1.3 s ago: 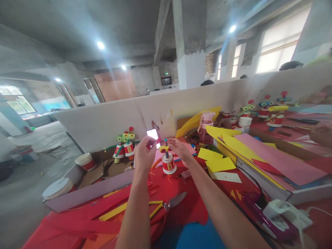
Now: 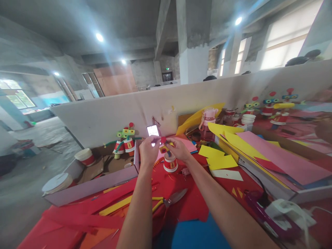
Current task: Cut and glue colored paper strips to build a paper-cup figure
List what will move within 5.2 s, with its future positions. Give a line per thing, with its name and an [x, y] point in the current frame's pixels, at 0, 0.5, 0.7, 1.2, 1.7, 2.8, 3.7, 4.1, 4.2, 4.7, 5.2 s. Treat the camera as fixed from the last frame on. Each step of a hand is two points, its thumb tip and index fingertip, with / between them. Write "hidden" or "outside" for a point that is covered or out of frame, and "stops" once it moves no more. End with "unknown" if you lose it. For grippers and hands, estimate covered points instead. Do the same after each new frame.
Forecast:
red paper disc on a stalk: [163, 140] [164, 140] [164, 141] [165, 140] [165, 140] [165, 140] [169, 137] stops
left hand: [160, 140]/[162, 139] [160, 140]/[162, 139] [160, 140]/[163, 139] [161, 140]/[163, 139] [161, 140]/[163, 139] [163, 140]/[164, 142] [154, 138]/[155, 133] [153, 146]/[154, 147] [154, 150]/[155, 151] [152, 164]/[152, 166] [151, 166]/[153, 168]
right hand: [165, 144]/[162, 142] [165, 145]/[163, 143] [164, 145]/[163, 142] [164, 142]/[163, 142] [164, 142]/[162, 142] [164, 142]/[163, 142] [188, 149]/[185, 150] [188, 161]/[185, 171] [189, 159]/[185, 170] [168, 182]/[166, 199] [180, 186]/[181, 201]

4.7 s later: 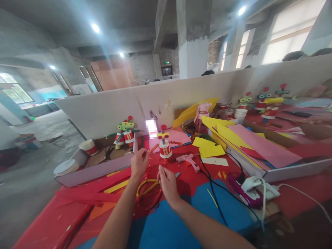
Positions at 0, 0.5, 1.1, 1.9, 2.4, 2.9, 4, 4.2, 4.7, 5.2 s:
paper-cup figure with yellow eyes: [165, 147] [165, 147] [165, 147] [165, 147] [156, 140] hidden [123, 141] stops
red paper disc on a stalk: [163, 127] [163, 127] [163, 127] [164, 127] [150, 122] hidden [120, 126] [122, 125] stops
left hand: [149, 152]/[149, 154] [148, 153]/[149, 155] [158, 147]/[155, 140] [167, 148]/[162, 143] [160, 141]/[155, 138] unknown
right hand: [161, 164]/[160, 178] [171, 167]/[173, 179] [171, 161]/[170, 172] [170, 159]/[169, 170] stops

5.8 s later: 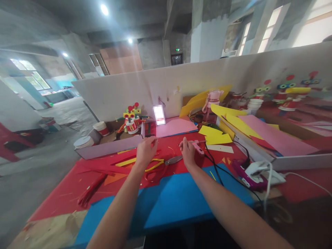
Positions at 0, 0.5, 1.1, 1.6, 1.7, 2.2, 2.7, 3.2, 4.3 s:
left hand: [156, 142]/[158, 140] [145, 145]/[146, 145] [149, 147]/[150, 146] [151, 150]/[153, 150] [152, 150]/[155, 150] [167, 151]/[169, 153] [151, 145]/[152, 142] [144, 149]/[146, 150] [144, 147]/[147, 146]
right hand: [185, 138]/[180, 147] [183, 139]/[179, 148] [166, 148]/[169, 157] [174, 140]/[173, 147] [178, 139]/[176, 146] [183, 136]/[180, 142] [171, 143]/[171, 151] [171, 144]/[171, 151] [164, 162]/[163, 163]

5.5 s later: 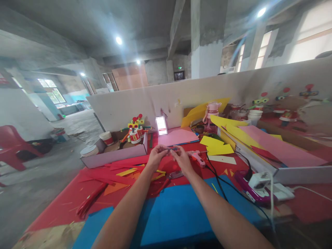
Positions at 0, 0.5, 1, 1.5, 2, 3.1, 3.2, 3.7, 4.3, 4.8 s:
scissors with yellow and red handles: [169, 176] [169, 176] [169, 176] [169, 176] [169, 176] [169, 176] [169, 176] [169, 176] [169, 176] [163, 167]
red accordion-folded paper strip: [170, 148] [172, 149] [171, 148] [170, 151] [158, 144] hidden hidden hidden hidden hidden
left hand: [169, 151]/[167, 149] [168, 150]/[166, 150] [166, 151]/[164, 148] [169, 153]/[168, 151] [155, 147]/[156, 145] [140, 160]/[143, 158] [138, 155]/[140, 155] [134, 148]/[135, 146] [157, 184]/[160, 178] [149, 175]/[155, 164]
right hand: [171, 150]/[173, 147] [177, 147]/[177, 149] [179, 146]/[176, 148] [174, 150]/[174, 149] [176, 151]/[174, 149] [173, 155]/[170, 155] [173, 155]/[170, 155] [172, 155]/[170, 155] [175, 151]/[174, 156] [186, 144]/[183, 148]

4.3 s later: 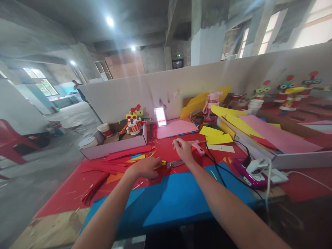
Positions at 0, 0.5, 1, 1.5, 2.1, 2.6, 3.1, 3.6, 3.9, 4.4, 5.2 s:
scissors with yellow and red handles: [169, 165] [162, 156] [168, 141] stops
left hand: [157, 172]/[160, 167] [149, 164]/[154, 154] [159, 147]/[162, 141] [152, 141]/[151, 142] [151, 159]/[152, 159] [146, 150]/[146, 152] [151, 157]/[152, 155] [143, 153]/[147, 155] [141, 153]/[146, 154] [138, 154]/[143, 153] [146, 155]/[151, 156]
right hand: [174, 141]/[173, 146] [185, 134]/[182, 138] [181, 136]/[178, 140] [179, 138]/[177, 142] [170, 149]/[170, 153] stops

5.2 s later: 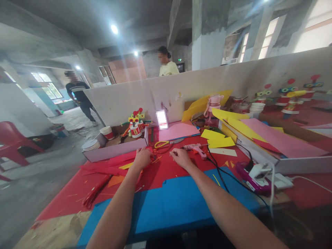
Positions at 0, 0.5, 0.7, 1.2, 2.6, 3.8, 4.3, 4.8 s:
left hand: [148, 158]/[153, 159] [149, 157]/[154, 157] [150, 157]/[157, 159] [149, 156]/[154, 156] [160, 160]/[167, 159] [160, 161]/[163, 162] [162, 157]/[165, 157] [166, 166]/[169, 166]
right hand: [171, 152]/[171, 157] [171, 152]/[171, 157] [171, 153]/[171, 157] [171, 153]/[171, 158] [174, 154]/[169, 154] [173, 165]/[171, 161] [177, 148]/[175, 150] [176, 149]/[174, 151]

